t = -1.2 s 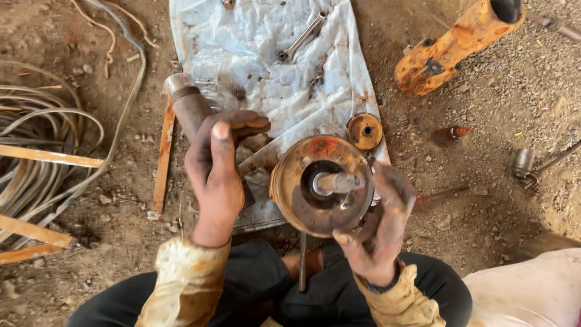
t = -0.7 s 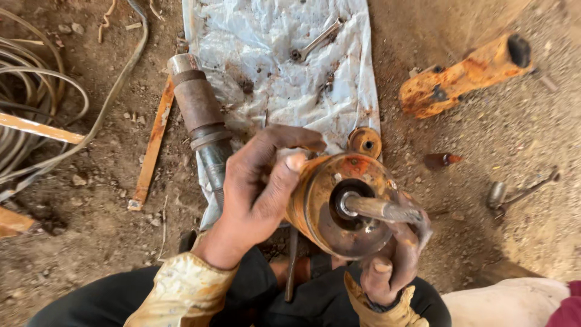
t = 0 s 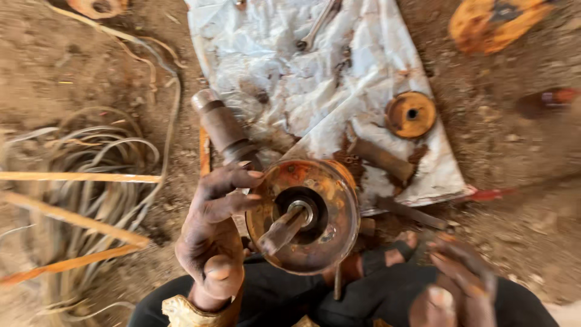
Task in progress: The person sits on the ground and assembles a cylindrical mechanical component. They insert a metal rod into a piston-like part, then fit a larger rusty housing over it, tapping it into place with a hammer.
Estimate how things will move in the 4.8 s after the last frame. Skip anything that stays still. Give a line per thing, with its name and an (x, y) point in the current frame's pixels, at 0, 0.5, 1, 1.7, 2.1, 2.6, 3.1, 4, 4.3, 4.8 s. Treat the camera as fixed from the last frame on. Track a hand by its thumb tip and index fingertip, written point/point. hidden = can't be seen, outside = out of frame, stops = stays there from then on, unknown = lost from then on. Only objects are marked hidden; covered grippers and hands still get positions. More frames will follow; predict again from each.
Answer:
rusty cylindrical pump assembly with shaft: (304, 214) (337, 188) (317, 206) (318, 185) (304, 215) (309, 240) (327, 233) (311, 225) (310, 217) (313, 220)
small metal sleeve: (261, 96) (261, 96) (261, 96) (261, 96) (261, 96) (261, 96) (261, 96) (261, 96) (256, 82) (266, 87)
left hand: (219, 267)/(254, 203) (262, 240)/(270, 206) (188, 264)/(238, 180) (269, 149)/(269, 121) (282, 154)/(306, 132) (278, 180)/(301, 149) (270, 182)/(289, 147) (210, 78)/(195, 64) (254, 90)/(255, 78) (267, 89)/(266, 77)
right hand: (447, 262)/(448, 247) (421, 234)/(429, 240) (447, 227)/(445, 221) (382, 128)/(344, 104) (357, 221)/(369, 166) (323, 263)/(359, 183) (311, 262)/(361, 202) (341, 250)/(370, 188) (350, 261)/(391, 186) (342, 258)/(387, 192)

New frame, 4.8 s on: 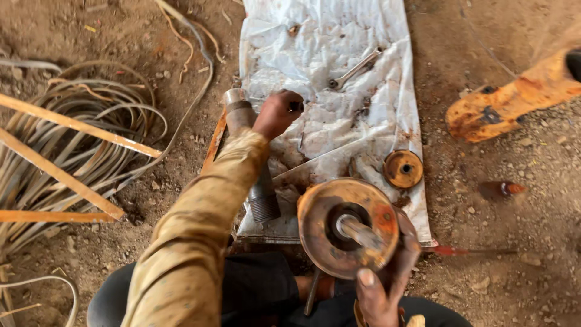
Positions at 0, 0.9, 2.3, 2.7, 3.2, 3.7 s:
rusty cylindrical pump assembly with shaft: (345, 225) (341, 243) (351, 248) (355, 249) (353, 250) (347, 250)
small metal sleeve: (295, 106) hidden outside (369, 306) (379, 324) hidden
right hand: (364, 263)/(403, 219) (366, 246)/(391, 197) (352, 243)/(388, 204) (353, 243)/(388, 204) (353, 244)/(387, 203) (358, 250)/(391, 211)

